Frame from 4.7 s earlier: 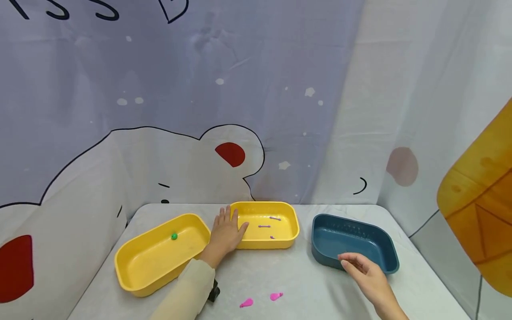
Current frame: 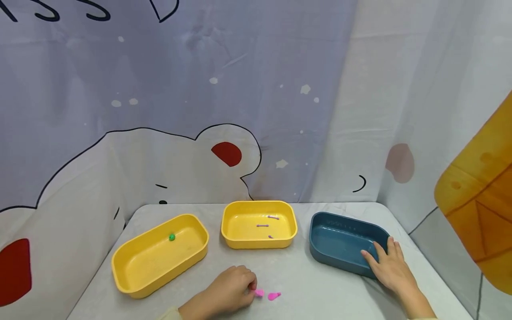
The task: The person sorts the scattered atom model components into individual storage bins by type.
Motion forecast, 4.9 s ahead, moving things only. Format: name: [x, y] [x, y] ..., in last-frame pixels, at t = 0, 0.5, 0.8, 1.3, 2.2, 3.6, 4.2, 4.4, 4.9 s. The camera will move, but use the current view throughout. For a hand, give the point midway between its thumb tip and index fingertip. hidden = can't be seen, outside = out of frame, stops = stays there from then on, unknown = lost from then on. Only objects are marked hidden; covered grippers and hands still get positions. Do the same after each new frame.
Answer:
pink teardrop-shaped model piece: [259, 293] [278, 270] [288, 262] [308, 248] [326, 234] [321, 242] stops
left hand: [250, 290] [269, 270] [279, 262] [299, 249] [317, 234] [319, 226] [311, 237] [308, 242] [298, 254]

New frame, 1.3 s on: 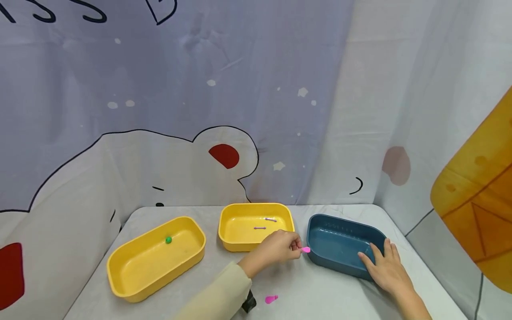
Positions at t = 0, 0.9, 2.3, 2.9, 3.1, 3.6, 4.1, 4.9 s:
pink teardrop-shaped model piece: [306, 250] [323, 236] [318, 244] stops
left hand: [296, 251] [314, 236] [316, 228] [308, 239] [305, 244] [295, 256] [287, 267] [275, 282]

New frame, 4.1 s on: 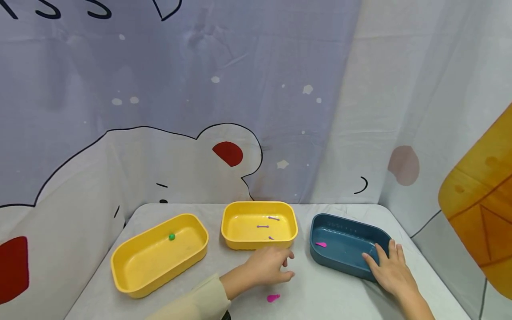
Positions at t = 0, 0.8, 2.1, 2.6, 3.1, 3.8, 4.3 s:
pink teardrop-shaped model piece: [273, 298] [273, 298] [273, 298] [275, 299] [279, 297] [297, 284] [310, 274]
left hand: [289, 266] [277, 282] [266, 299] [267, 299] [269, 297] [287, 283] [299, 274]

